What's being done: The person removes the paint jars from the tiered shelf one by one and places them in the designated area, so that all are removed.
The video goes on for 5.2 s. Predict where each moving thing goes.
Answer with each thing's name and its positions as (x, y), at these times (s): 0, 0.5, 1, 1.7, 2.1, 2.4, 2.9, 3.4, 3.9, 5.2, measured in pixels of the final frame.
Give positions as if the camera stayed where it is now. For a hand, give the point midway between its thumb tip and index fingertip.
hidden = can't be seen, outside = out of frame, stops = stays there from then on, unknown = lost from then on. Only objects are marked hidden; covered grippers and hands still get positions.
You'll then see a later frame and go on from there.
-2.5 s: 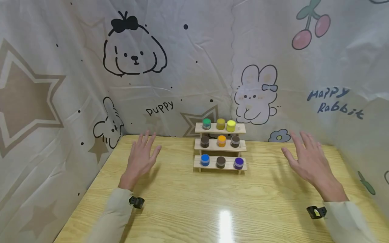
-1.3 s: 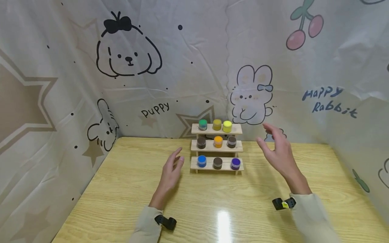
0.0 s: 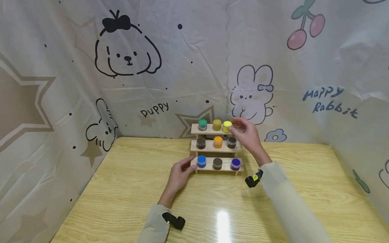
bright yellow paint jar: (227, 126) (227, 126) (237, 126) (253, 134) (259, 138) (259, 141) (257, 147) (256, 149) (256, 149) hidden
right hand: (229, 123) (226, 123) (236, 124) (252, 132) (258, 136) (259, 139) (257, 145) (255, 147) (257, 147) (238, 128)

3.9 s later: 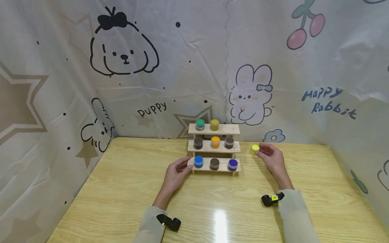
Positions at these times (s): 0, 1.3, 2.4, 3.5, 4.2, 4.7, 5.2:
ochre paint jar: (215, 125) (215, 125) (214, 125) (219, 125) (236, 128) (250, 132) (263, 137)
right hand: (256, 147) (237, 129) (215, 122) (218, 123) (234, 126) (248, 130) (261, 135)

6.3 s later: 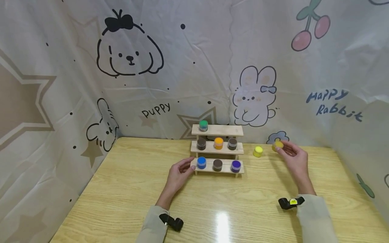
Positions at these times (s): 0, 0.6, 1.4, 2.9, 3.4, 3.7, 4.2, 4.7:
ochre paint jar: (278, 146) (275, 152) stops
right hand: (276, 143) (273, 149) (276, 147) (248, 140) (228, 130) (217, 125) (206, 122) (201, 122)

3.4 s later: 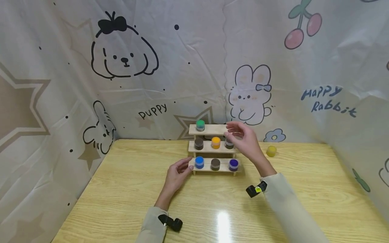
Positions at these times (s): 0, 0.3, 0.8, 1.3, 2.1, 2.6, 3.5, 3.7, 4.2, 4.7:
green paint jar: (201, 125) (201, 125) (201, 125) (200, 125) (203, 124) (218, 125) (256, 132) (265, 135) (279, 136) (287, 144)
right hand: (225, 129) (214, 125) (203, 122) (198, 122) (201, 123) (215, 124) (253, 131) (261, 132) (275, 133) (284, 141)

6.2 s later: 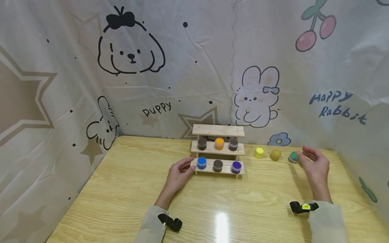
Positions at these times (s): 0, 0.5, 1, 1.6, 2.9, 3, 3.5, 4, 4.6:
dark brown paint jar: (233, 144) (233, 144) (233, 144) (233, 144) (234, 145) (235, 145) (243, 148) (254, 151) (260, 159)
right hand: (296, 148) (287, 142) (269, 141) (247, 146) (233, 142) (234, 143) (241, 145) (253, 149) (259, 156)

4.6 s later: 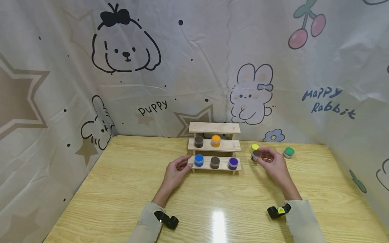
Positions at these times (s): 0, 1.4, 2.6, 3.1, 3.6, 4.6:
orange paint jar: (216, 141) (216, 141) (216, 141) (216, 141) (216, 140) (227, 144)
right hand: (254, 153) (258, 151) (222, 141) (214, 139) (214, 139) (225, 143)

